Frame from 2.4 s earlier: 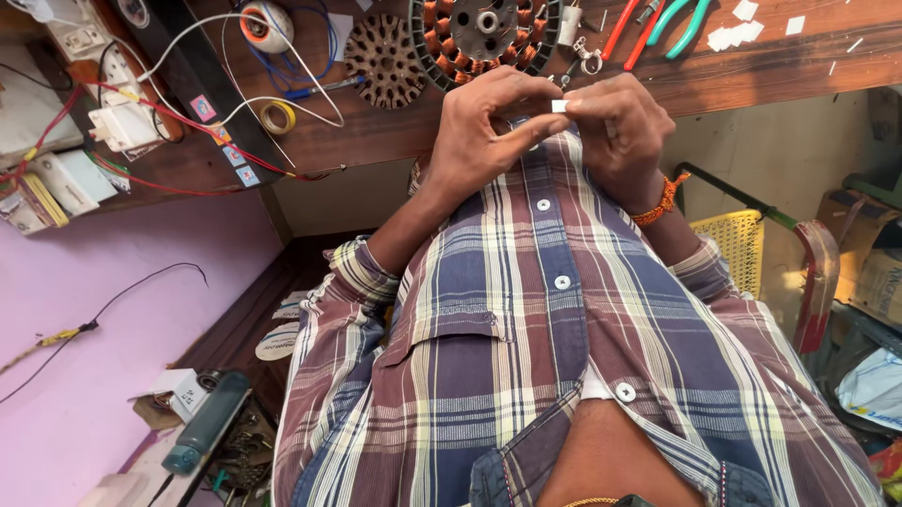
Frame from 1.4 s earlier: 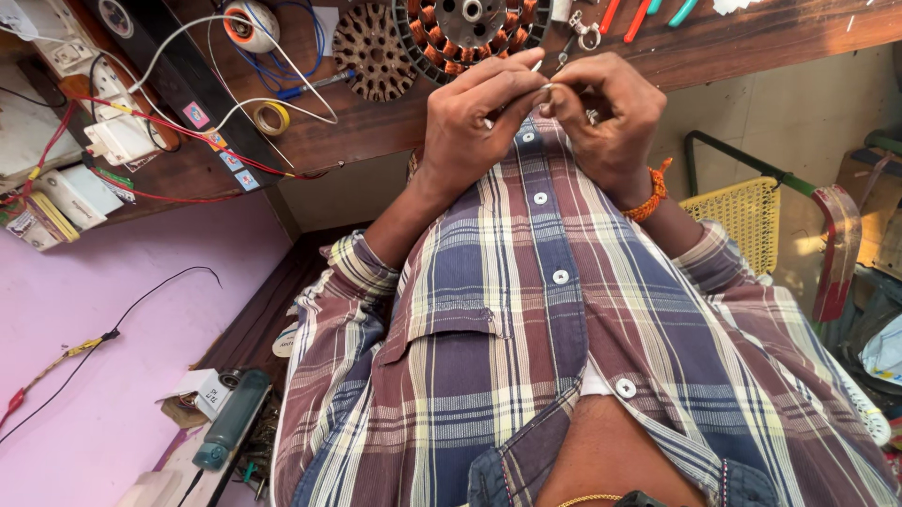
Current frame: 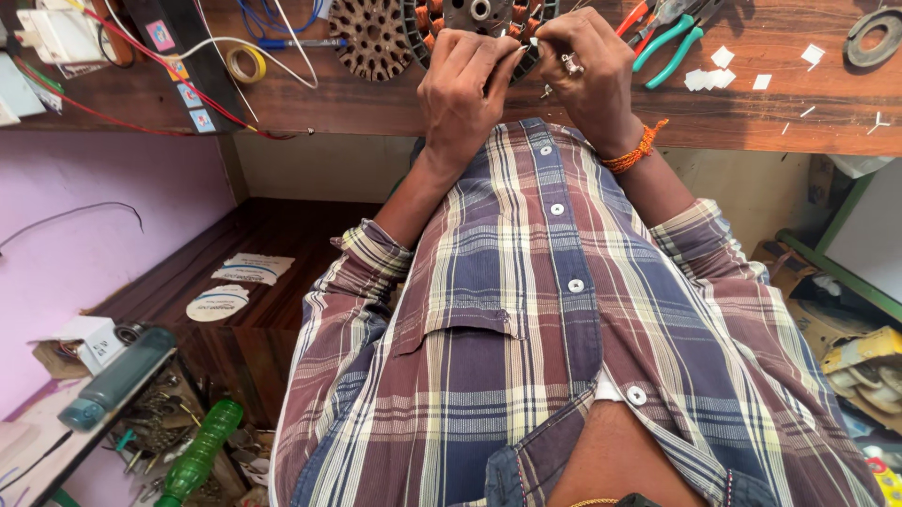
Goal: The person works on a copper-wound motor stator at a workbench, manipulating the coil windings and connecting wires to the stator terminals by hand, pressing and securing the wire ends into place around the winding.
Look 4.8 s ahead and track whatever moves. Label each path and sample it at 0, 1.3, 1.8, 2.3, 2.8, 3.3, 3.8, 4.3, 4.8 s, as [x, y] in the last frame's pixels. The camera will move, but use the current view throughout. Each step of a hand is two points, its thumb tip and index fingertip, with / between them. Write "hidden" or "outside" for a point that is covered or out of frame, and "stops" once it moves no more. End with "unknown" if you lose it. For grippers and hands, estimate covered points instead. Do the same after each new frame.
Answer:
thin white wire sleeve: hidden hidden hidden hidden hidden [415, 23] [425, 22] [401, 34] [385, 21]
left hand: [517, 53]/[512, 44] [414, 7]/[440, 30] [377, 37]/outside [330, 30]/outside [438, 71]/[448, 51] [406, 25]/[414, 14] [416, 28]/[423, 18] [399, 35]/[406, 36] [383, 32]/[386, 25]

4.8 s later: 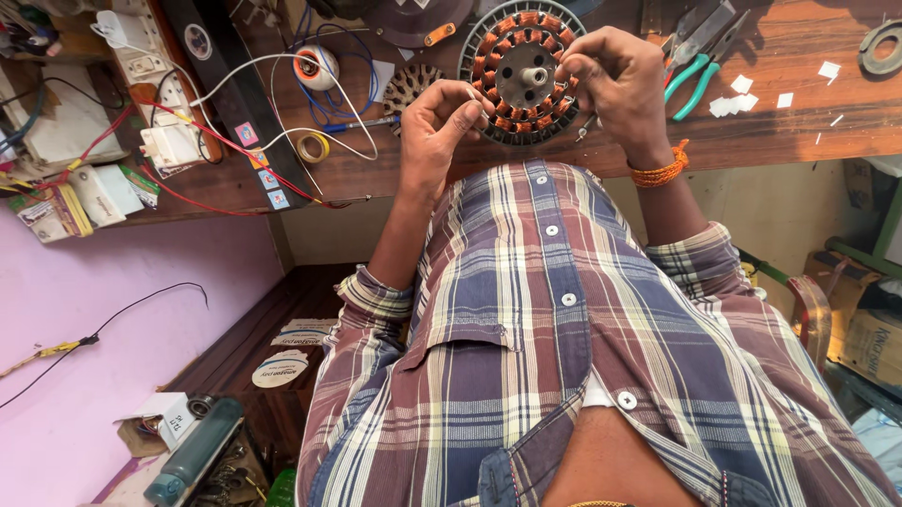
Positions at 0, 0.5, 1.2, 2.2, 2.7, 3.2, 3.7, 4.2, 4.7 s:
thin white wire sleeve: [475, 94] [460, 103] [484, 84] [472, 98] [465, 104] [488, 126] stops
left hand: [475, 104]/[476, 98] [460, 109]/[459, 105] [489, 87]/[483, 85] [474, 103]/[484, 94] [460, 107]/[462, 97] [479, 127]/[483, 121] stops
right hand: [568, 57]/[567, 57] [544, 93]/[548, 87] [528, 84]/[521, 82] [523, 118]/[524, 120] [531, 127]/[535, 127] [527, 147]/[537, 153] stops

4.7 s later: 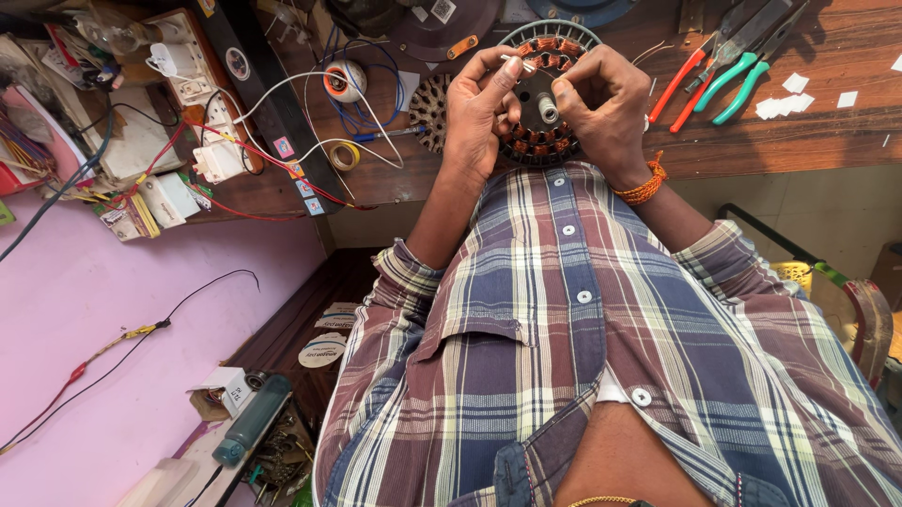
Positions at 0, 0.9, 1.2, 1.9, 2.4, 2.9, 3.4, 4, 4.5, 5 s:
thin white wire sleeve: [520, 62] [522, 70] [526, 71] [535, 72] hidden hidden hidden [547, 83] [556, 96] [520, 83]
left hand: [512, 63]/[515, 59] [528, 76]/[523, 63] [533, 79]/[527, 66] [537, 81]/[533, 67] [552, 79]/[551, 63] [599, 75]/[605, 57] unknown
right hand: [557, 81]/[568, 87] [551, 85]/[563, 69] [548, 82]/[557, 69] [556, 79]/[565, 76] [572, 84]/[575, 70] [598, 88]/[605, 83] [594, 93]/[604, 80] [604, 80]/[607, 74] [573, 103]/[580, 93] [547, 98]/[555, 74]

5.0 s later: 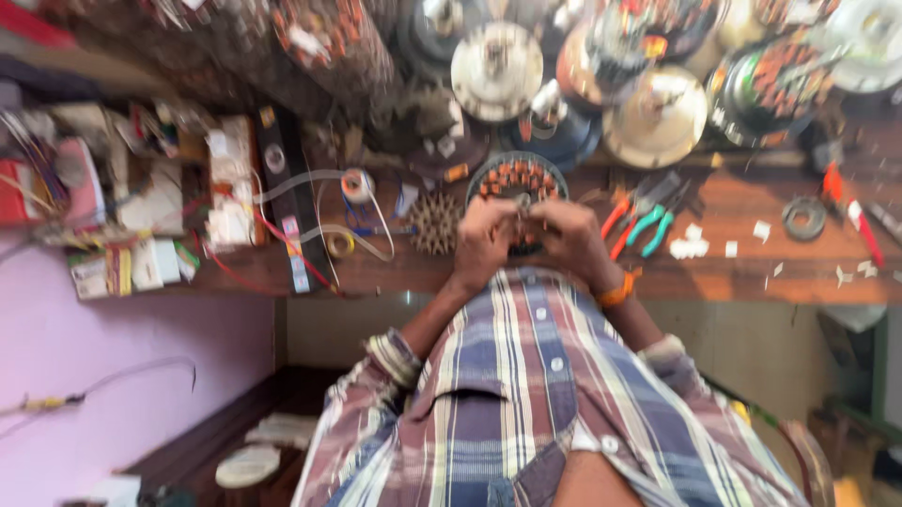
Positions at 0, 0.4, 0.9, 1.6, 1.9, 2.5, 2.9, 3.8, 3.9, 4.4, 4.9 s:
thin white wire sleeve: [500, 218] [478, 208] [494, 216] [500, 223] [499, 224] [497, 225] [496, 226] [516, 239] [516, 238] [492, 236] [508, 241]
left hand: [514, 221]/[516, 211] [491, 211]/[489, 205] [497, 219]/[498, 216] [502, 227]/[506, 220] [500, 228]/[504, 221] [498, 228]/[501, 222] [498, 230]/[500, 222] [512, 239]/[511, 234] [512, 239]/[508, 230] [507, 240]/[480, 230] [514, 248]/[476, 197]
right hand: [521, 233]/[528, 216] [526, 224]/[527, 215] [543, 226]/[546, 221] [532, 228]/[539, 230] [531, 228]/[538, 228] [528, 228]/[532, 229] [529, 227]/[534, 227] [525, 238]/[532, 233] [526, 241]/[531, 233] [519, 252]/[527, 242] [525, 249]/[530, 240]

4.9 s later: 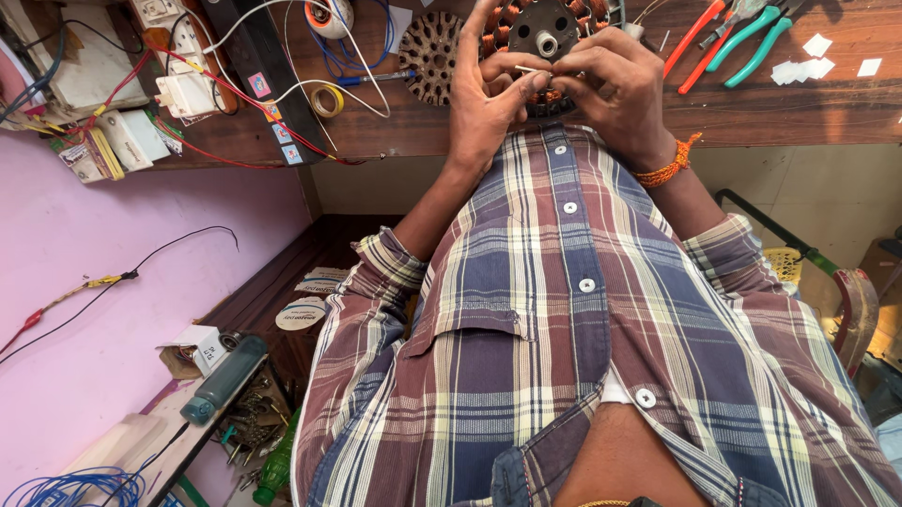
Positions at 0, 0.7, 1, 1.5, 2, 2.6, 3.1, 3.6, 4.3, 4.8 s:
left hand: [541, 78]/[490, 2] [541, 72]/outside [538, 72]/[491, 10] [553, 90]/[554, 74] [584, 70]/[595, 42] [537, 30]/[522, 32] [580, 6]/outside [577, 12]/outside [561, 61]/[560, 46] [543, 44]/[542, 13]
right hand: [555, 79]/[563, 65] [568, 72]/[571, 66] [568, 76]/[572, 68] [579, 83]/[578, 70] [616, 49]/[606, 49] [704, 25]/[700, 31] unknown

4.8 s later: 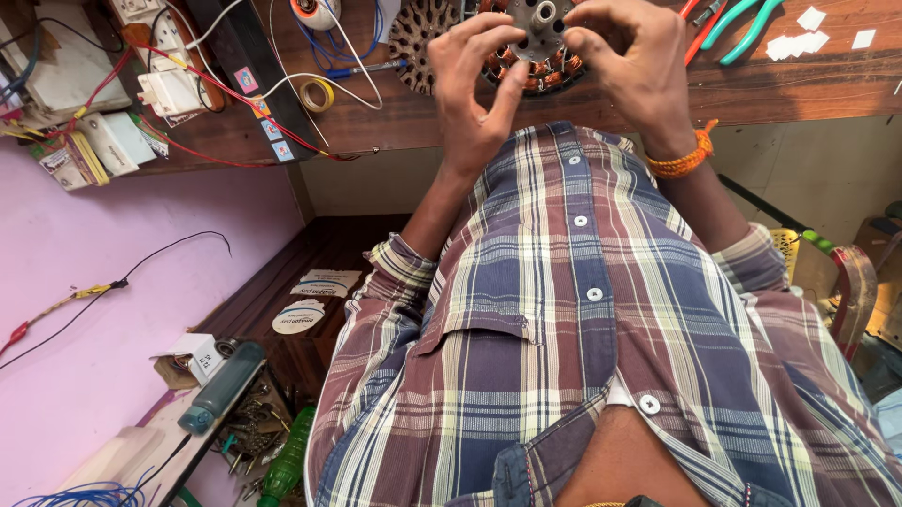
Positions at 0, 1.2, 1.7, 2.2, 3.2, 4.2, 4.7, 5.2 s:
left hand: [524, 69]/[521, 41] [592, 52]/[591, 29] [591, 50]/[590, 31] [593, 41]/[595, 21] [600, 28]/[599, 13] [600, 33]/[606, 18] stops
right hand: [580, 34]/[578, 26] [626, 3]/[610, 22] outside/[614, 23] outside/[625, 14] [643, 15]/[629, 10] [648, 19]/[652, 14] [666, 3]/[652, 15] [618, 20]/[635, 20]

